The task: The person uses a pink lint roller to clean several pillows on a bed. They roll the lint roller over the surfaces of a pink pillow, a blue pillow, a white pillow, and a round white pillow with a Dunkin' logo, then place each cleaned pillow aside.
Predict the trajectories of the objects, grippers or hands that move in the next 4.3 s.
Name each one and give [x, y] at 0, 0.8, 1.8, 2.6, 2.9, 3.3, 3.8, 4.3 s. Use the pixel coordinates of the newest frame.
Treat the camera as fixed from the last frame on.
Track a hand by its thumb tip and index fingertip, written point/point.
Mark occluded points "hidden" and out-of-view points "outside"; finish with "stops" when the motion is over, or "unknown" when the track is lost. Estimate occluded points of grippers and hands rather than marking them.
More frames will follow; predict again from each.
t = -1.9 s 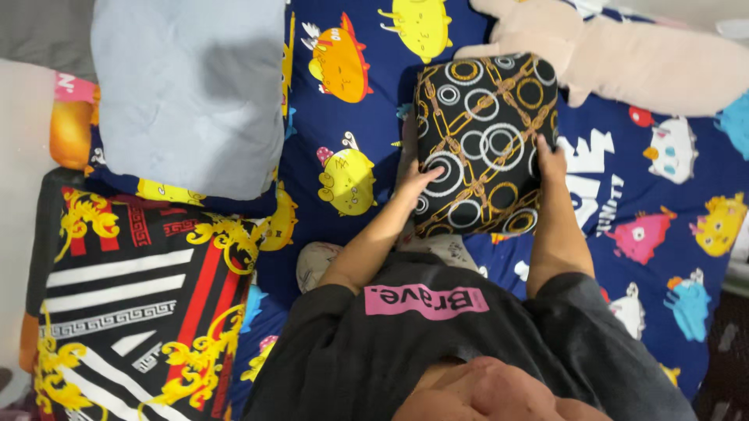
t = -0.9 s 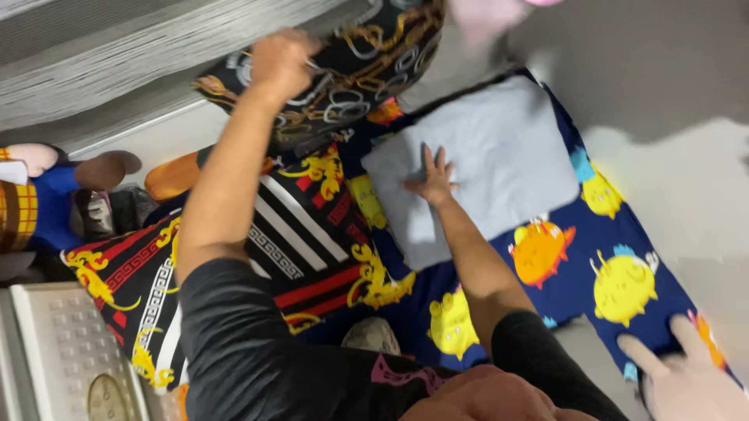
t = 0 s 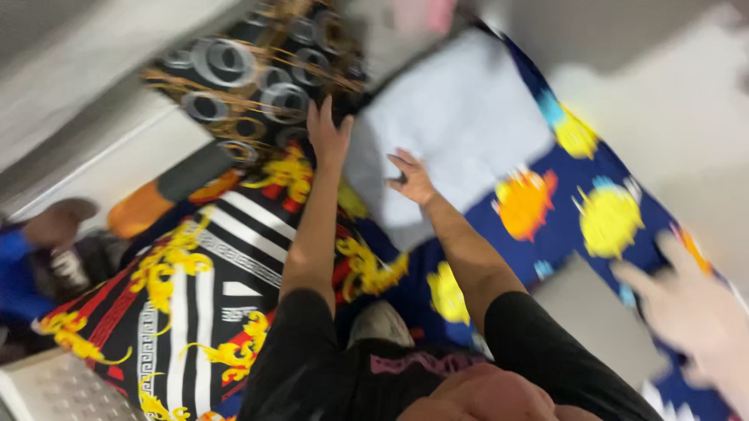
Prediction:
gray square cushion: [591, 318] [614, 374] [135, 203] [130, 167] [140, 156] stops
long pale pink bunny pillow: [708, 333] [708, 333] [708, 333] [708, 333] [708, 333] [708, 333] outside [706, 327]
left hand: [351, 121]/[328, 99] [542, 326]/[520, 298] [58, 240]/[52, 208] [117, 177]/[79, 146] [266, 170]/[249, 163] [467, 191]/[455, 177] [637, 279]/[633, 254] [660, 323]/[642, 286]
right hand: [383, 186]/[387, 154] [620, 389]/[610, 387] [293, 191]/[283, 177] [257, 201]/[253, 175] [287, 182]/[280, 179] [461, 190]/[446, 187] [677, 314]/[710, 295] [669, 276]/[695, 250]

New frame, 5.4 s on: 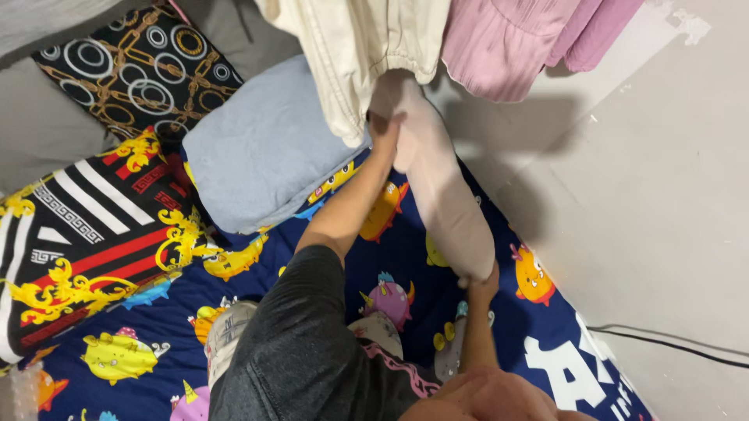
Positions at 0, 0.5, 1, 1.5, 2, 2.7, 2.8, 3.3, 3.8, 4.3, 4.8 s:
long pale pink bunny pillow: [439, 175] [422, 133] [421, 129] [444, 110] stops
left hand: [402, 111]/[389, 96] [378, 127]/[369, 111] [300, 177]/[275, 149] [272, 201]/[252, 169] [282, 195]/[261, 171] outside outside outside outside outside outside
right hand: [468, 262]/[491, 249] [449, 177]/[462, 172] [414, 185]/[440, 163] [292, 148]/[299, 122] [301, 147]/[307, 126] [200, 344]/[191, 316] outside/[151, 412] outside outside unknown

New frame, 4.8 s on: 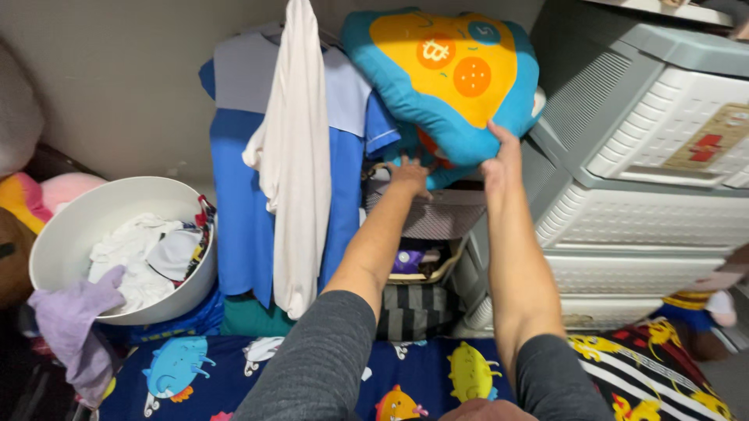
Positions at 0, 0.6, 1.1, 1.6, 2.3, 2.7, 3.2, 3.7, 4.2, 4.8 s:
blue and orange pizza-shaped pillow: [445, 76] [481, 339] outside outside outside outside outside stops
left hand: [431, 204]/[436, 165] [343, 348]/[344, 327] outside outside outside outside outside outside outside/[425, 419] outside
right hand: [494, 124]/[492, 113] [518, 394]/[504, 373] outside outside outside outside outside outside outside outside

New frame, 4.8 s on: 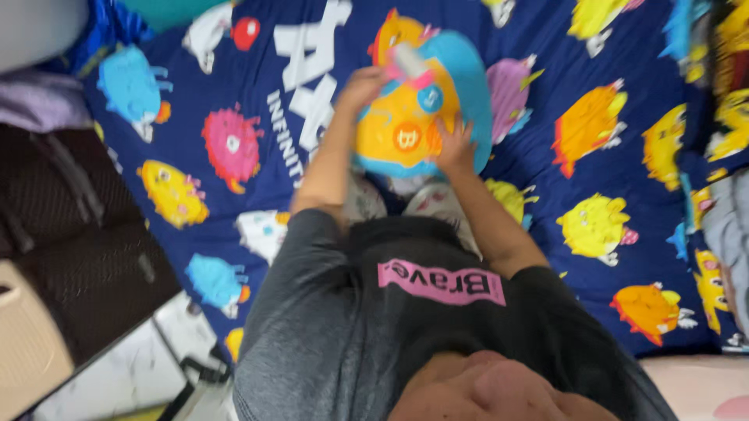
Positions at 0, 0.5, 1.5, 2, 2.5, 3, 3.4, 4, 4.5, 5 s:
blue and orange pizza-shaped pillow: [415, 115] [410, 119] [369, 102] [385, 104] [412, 129] [439, 112] [438, 98] [436, 106] [433, 100] [429, 99]
pink lint roller: [405, 68] [322, 135] [303, 150] [252, 114] [320, 146] [444, 94] [390, 82] [363, 118] [399, 140] [412, 143]
left hand: [390, 75]/[392, 76] [320, 142]/[317, 138] [295, 160]/[291, 152] [246, 134]/[245, 121] [318, 147]/[314, 145] [424, 103]/[422, 92] [377, 92]/[377, 86] [358, 125]/[356, 116] [395, 145]/[393, 139] [395, 148]/[400, 141]
right hand: [427, 161]/[437, 117] [441, 145]/[458, 114] [414, 126]/[415, 69] [413, 97]/[415, 70] [459, 115]/[469, 95] [461, 151]/[479, 125] [465, 136]/[477, 119] [482, 132]/[477, 125] [479, 132]/[477, 127] [479, 131]/[483, 124]

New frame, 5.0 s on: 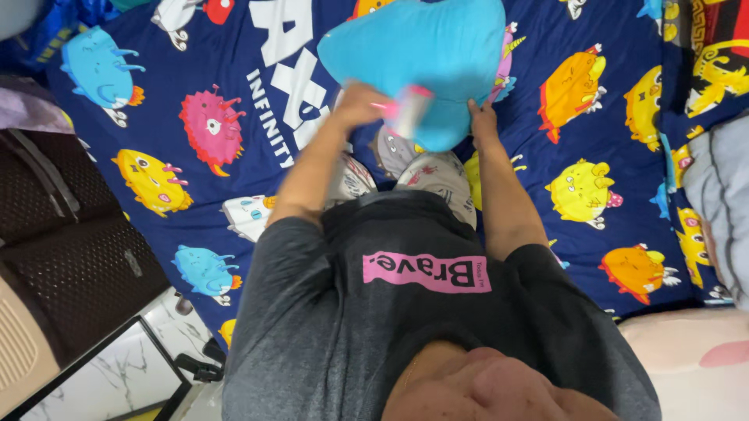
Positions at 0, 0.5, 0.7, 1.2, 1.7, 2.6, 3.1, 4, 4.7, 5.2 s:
blue and orange pizza-shaped pillow: [419, 64] [412, 72] [408, 69] [406, 68] [417, 69] [441, 15] [420, 61] [416, 64] [417, 70] [423, 69]
pink lint roller: [404, 110] [459, 36] [494, 51] [483, 38] [310, 60] outside [392, 98] [483, 7] [481, 4] [448, 29]
left hand: [387, 116]/[391, 108] [444, 47]/[444, 34] [475, 54]/[475, 42] [466, 48]/[467, 35] [307, 68]/[308, 62] [419, 16]/[414, 15] [383, 108]/[380, 100] [462, 18]/[453, 10] [462, 15]/[453, 7] [429, 43]/[423, 29]
right hand: [471, 96]/[474, 89] [405, 129]/[400, 96] [401, 124]/[405, 91] [399, 126]/[398, 92] [404, 132]/[396, 87] [455, 82]/[466, 59] [448, 80]/[460, 68] [454, 81]/[471, 76] [452, 83]/[466, 79] [452, 78]/[461, 72]

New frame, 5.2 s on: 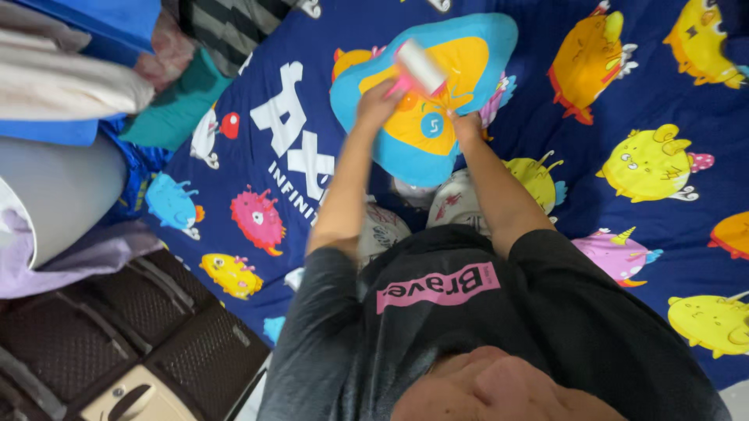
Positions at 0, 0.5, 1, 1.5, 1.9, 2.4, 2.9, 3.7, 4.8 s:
blue and orange pizza-shaped pillow: [421, 94] [421, 101] [409, 98] [437, 99] [475, 56] [491, 38] [451, 30] stops
pink lint roller: [415, 72] [378, 158] [366, 142] [386, 164] [338, 92] [430, 56] outside outside [384, 113]
left hand: [400, 94]/[393, 81] [376, 175]/[369, 162] [357, 162]/[355, 151] [367, 174]/[365, 163] [342, 129]/[338, 123] [430, 91]/[422, 81] outside outside [375, 135]/[373, 124]
right hand: [442, 107]/[450, 96] [441, 111]/[447, 95] [428, 142]/[434, 125] [465, 123]/[454, 124] [507, 113]/[501, 98] [471, 69]/[515, 26] outside unknown

